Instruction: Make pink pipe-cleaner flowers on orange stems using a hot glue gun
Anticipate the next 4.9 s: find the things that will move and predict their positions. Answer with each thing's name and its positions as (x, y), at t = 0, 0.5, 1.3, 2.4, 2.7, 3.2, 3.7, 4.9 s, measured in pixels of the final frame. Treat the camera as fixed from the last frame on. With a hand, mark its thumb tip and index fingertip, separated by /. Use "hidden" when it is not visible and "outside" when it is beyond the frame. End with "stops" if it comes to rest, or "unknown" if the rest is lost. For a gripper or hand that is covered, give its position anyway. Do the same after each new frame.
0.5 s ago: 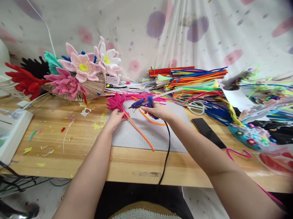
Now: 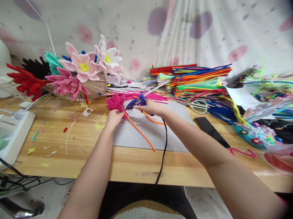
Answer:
blue hot glue gun: (137, 102) (136, 102) (137, 103) (141, 107) (140, 105) (139, 105) (141, 107) (145, 111)
right hand: (134, 107)/(139, 109) (132, 107)/(137, 109) (134, 110)/(139, 110) (139, 113)/(144, 113) (137, 111)/(141, 111) (136, 111)/(141, 111) (138, 113)/(142, 113) (143, 117)/(145, 116)

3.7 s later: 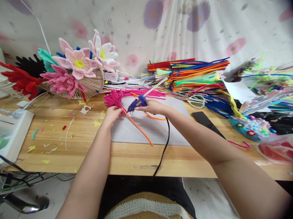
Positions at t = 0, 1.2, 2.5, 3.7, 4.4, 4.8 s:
blue hot glue gun: (138, 103) (142, 107) (145, 104) (150, 107) (153, 110) (157, 111)
right hand: (136, 109)/(140, 110) (140, 113)/(142, 112) (143, 110)/(146, 109) (148, 114)/(151, 114) (152, 116)/(154, 115) (155, 118)/(156, 116)

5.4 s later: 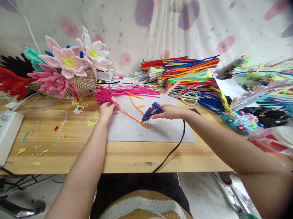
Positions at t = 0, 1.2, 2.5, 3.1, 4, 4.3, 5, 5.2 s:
pink pipe-cleaner flower with orange stem: (105, 96) (105, 96) (105, 98) (105, 98) (105, 99) (105, 99) (102, 98) (100, 99)
long orange pipe cleaner: (140, 110) (140, 110) (140, 110) (137, 106) (135, 116) (135, 116) (135, 113) (134, 112)
blue hot glue gun: (152, 111) (159, 114) (169, 102) stops
right hand: (151, 117)/(154, 117) (158, 121)/(162, 121) (166, 112)/(175, 114) (141, 107)/(142, 108) (140, 117)/(140, 117) (140, 117)/(140, 118) (143, 114)/(141, 116) (144, 114)/(144, 117)

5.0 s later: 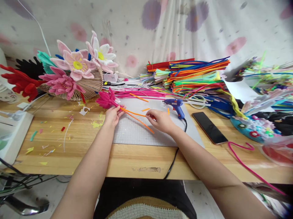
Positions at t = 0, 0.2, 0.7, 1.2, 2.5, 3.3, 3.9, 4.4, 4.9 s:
pink pipe-cleaner flower with orange stem: (108, 100) (106, 101) (102, 101) (101, 102) (101, 101) (101, 100) (100, 101) stops
left hand: (120, 107)/(120, 106) (118, 106)/(119, 104) (115, 105)/(115, 104) (115, 105)/(114, 104) (113, 103)/(114, 103) (121, 105)/(124, 106) (126, 108)/(127, 108) (132, 112)/(133, 110) (135, 114)/(136, 112)
right hand: (148, 116)/(147, 118) (150, 117)/(149, 119) (155, 120)/(154, 118) (156, 121)/(150, 120) (155, 121)/(153, 123) (155, 121)/(154, 123) (154, 121)/(154, 123) (154, 121)/(153, 122) (153, 123)/(150, 122)

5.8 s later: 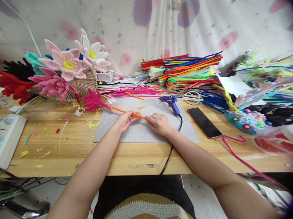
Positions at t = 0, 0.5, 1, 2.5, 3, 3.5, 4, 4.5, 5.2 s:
pink pipe-cleaner flower with orange stem: (93, 101) (93, 102) (93, 100) (95, 99) (95, 98) (92, 96) (92, 101) (92, 101) (78, 115)
long orange pipe cleaner: (138, 116) (137, 114) (132, 113) (129, 112) (129, 112) (129, 111) (133, 114) (121, 110) (114, 115)
left hand: (133, 110)/(134, 111) (135, 110)/(136, 111) (139, 114)/(139, 111) (136, 113)/(138, 112) (138, 114)/(139, 113) (140, 114)/(138, 112) (117, 107)/(120, 107) (143, 119)/(143, 115) (138, 114)/(139, 115)
right hand: (148, 120)/(146, 121) (148, 119)/(147, 120) (147, 119)/(147, 121) (147, 119)/(147, 122) (146, 119)/(147, 121) (145, 119)/(146, 122) (148, 119)/(148, 122) (145, 118)/(146, 118) (191, 98)/(189, 96)

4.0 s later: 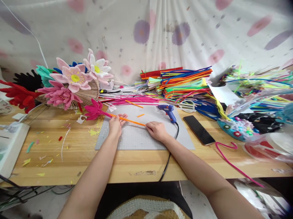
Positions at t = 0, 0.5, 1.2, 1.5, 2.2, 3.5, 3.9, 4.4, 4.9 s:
pink pipe-cleaner flower with orange stem: (95, 110) (95, 110) (82, 123) (79, 124) (75, 127) (66, 132) (64, 135) (67, 132) (65, 134)
long orange pipe cleaner: (133, 122) (122, 118) (116, 123) (113, 123) (112, 121) (106, 121) stops
white-handled scissors: (186, 106) (186, 106) (186, 106) (184, 105) (193, 126) (135, 118) stops
left hand: (118, 115)/(121, 115) (142, 127)/(142, 123) (138, 122)/(139, 122) (135, 121)/(137, 120) (132, 117)/(133, 117) (127, 113)/(127, 113) (126, 113)/(126, 114) stops
right hand: (147, 127)/(147, 129) (145, 126)/(145, 125) (186, 106)/(184, 105) (184, 107)/(184, 104) (192, 132)/(193, 128) (128, 119)/(132, 123) (127, 119)/(132, 124) (133, 121)/(134, 125) (131, 121)/(135, 124)

